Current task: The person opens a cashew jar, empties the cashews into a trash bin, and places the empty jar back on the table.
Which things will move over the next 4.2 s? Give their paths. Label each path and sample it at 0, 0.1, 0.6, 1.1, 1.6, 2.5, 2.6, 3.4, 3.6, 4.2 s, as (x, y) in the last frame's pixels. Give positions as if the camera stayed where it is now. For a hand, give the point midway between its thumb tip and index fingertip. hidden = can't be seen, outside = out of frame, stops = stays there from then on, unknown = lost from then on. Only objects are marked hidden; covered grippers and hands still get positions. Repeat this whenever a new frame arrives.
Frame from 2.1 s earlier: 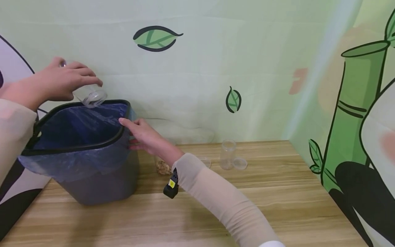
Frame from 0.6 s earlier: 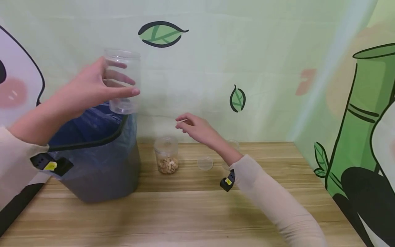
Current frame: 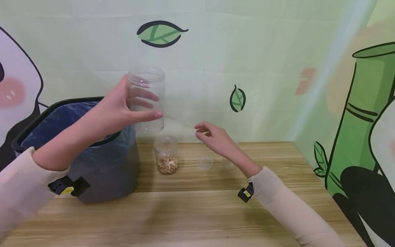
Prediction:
tall empty clear plastic jar: (147, 99) (151, 105) (167, 124) (178, 136) (183, 146) (190, 159) (190, 160) (192, 162) (194, 161) (193, 156)
left hand: (157, 100) (159, 105) (172, 123) (182, 136) (186, 143) (191, 156) (192, 157) (192, 159) (193, 158) (193, 154)
right hand: (193, 130) (195, 131) (199, 135) (201, 138) (202, 144) (206, 153) (206, 154) (208, 156) (208, 156) (209, 159)

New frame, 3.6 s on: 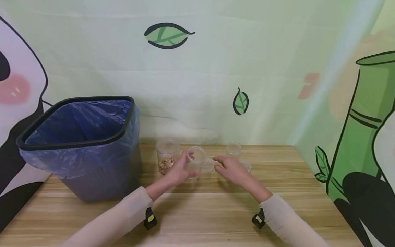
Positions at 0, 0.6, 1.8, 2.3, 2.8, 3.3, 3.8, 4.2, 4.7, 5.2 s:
tall empty clear plastic jar: (196, 163) (195, 157) (196, 152) stops
left hand: (194, 160) (195, 156) (194, 150) (191, 160) (171, 169) (162, 160) (165, 150) (167, 149) stops
right hand: (210, 158) (211, 161) (211, 161) (211, 159) (209, 158) (206, 159) (199, 158) (196, 158) (194, 159) (191, 158)

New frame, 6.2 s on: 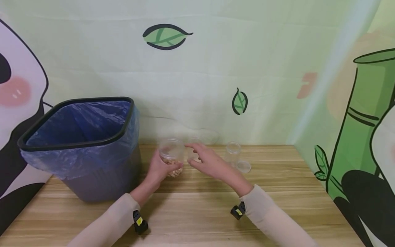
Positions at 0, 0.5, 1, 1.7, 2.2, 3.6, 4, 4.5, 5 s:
wide clear jar of cashews: (172, 158) (179, 163) (182, 166) (182, 171) (182, 174) stops
wide clear screw-on lid: (171, 148) (179, 152) (182, 155) (183, 158) (183, 162) (184, 161) (179, 162) stops
left hand: (176, 154) (182, 156) (186, 159) (187, 163) (187, 166) (187, 169) stops
right hand: (185, 150) (181, 149) (175, 152) (173, 156) (173, 161) (180, 152) (174, 158) (170, 150) (168, 155)

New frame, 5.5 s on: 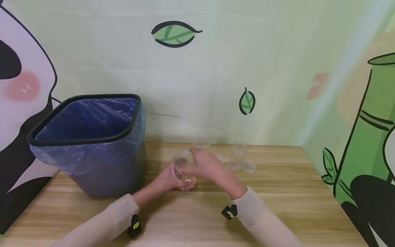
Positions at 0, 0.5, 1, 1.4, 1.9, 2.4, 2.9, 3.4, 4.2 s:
wide clear screw-on lid: (184, 159) (183, 160) (184, 159) (188, 154) (208, 150) (221, 167) (215, 179) (212, 182) (212, 181)
right hand: (183, 156) (176, 152) (178, 157) (184, 154) (202, 147) (213, 163) (211, 174) (208, 178) (206, 177)

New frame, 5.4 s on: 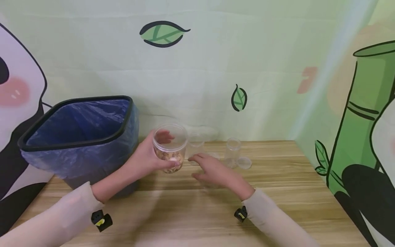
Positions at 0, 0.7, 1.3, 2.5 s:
wide clear jar of cashews: (170, 148) (151, 110) (114, 85) (85, 85)
left hand: (174, 146) (158, 112) (125, 87) (97, 87)
right hand: (189, 164) (173, 149) (154, 143) (129, 122)

